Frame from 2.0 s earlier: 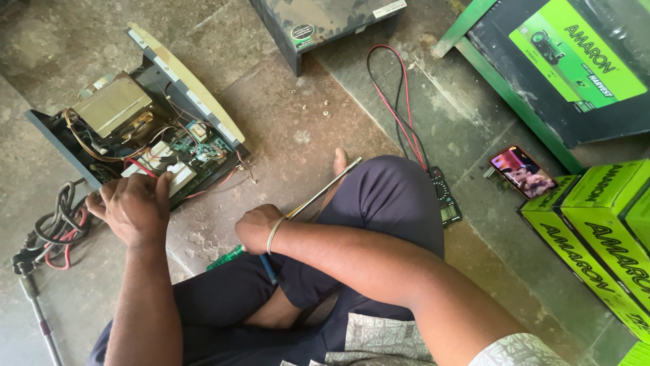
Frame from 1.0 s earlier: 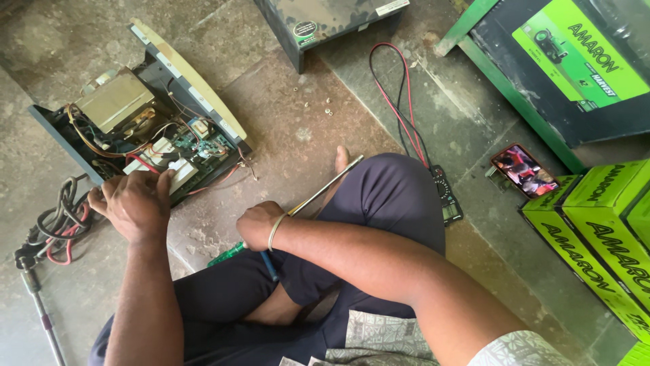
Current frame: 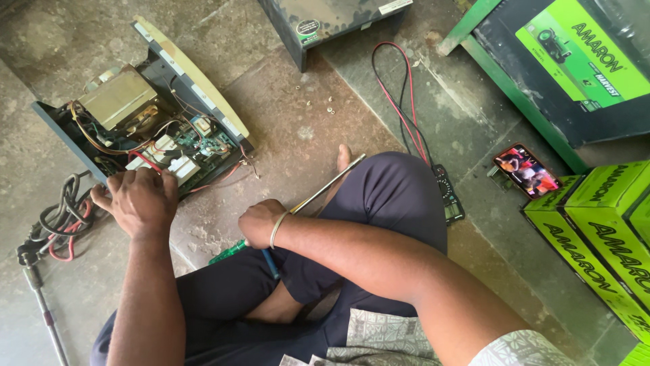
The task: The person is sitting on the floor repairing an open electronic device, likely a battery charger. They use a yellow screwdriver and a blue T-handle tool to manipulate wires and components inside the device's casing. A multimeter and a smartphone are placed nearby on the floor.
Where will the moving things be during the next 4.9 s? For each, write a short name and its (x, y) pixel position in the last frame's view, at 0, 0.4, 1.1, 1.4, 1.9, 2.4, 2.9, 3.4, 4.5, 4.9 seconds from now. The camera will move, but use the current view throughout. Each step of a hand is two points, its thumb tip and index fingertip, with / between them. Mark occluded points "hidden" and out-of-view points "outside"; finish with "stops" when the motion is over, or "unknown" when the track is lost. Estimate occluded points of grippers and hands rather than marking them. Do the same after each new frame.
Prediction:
left hand: (166, 175)/(154, 187) (170, 172)/(156, 186) (169, 177)/(159, 189) (162, 174)/(155, 188) (170, 171)/(155, 184) (168, 169)/(155, 183) (188, 179)/(170, 185) (161, 178)/(146, 178) (174, 184)/(163, 181) (174, 186)/(163, 185)
right hand: (250, 245)/(256, 233) (251, 245)/(256, 234) (251, 245)/(257, 233) (251, 245)/(257, 233) (252, 245)/(257, 233) (251, 245)/(257, 233) (207, 182)/(215, 203) (209, 213)/(222, 223) (230, 247)/(238, 235) (230, 248)/(239, 236)

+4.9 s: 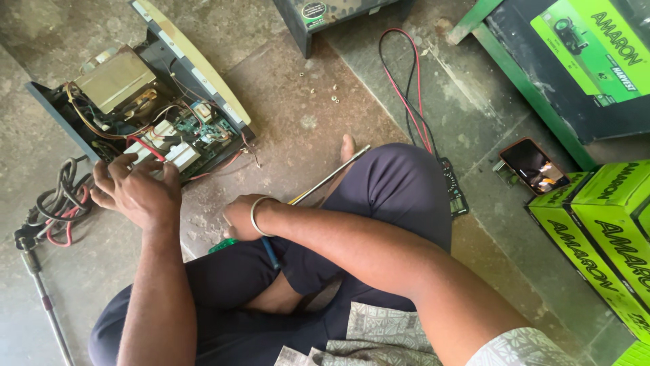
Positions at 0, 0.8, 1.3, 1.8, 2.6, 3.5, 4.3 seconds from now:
left hand: (171, 171)/(160, 169) (164, 168)/(157, 169) (161, 166)/(157, 169) (157, 157)/(148, 150) (148, 161)/(149, 165) (159, 165)/(163, 160) (157, 170)/(165, 155)

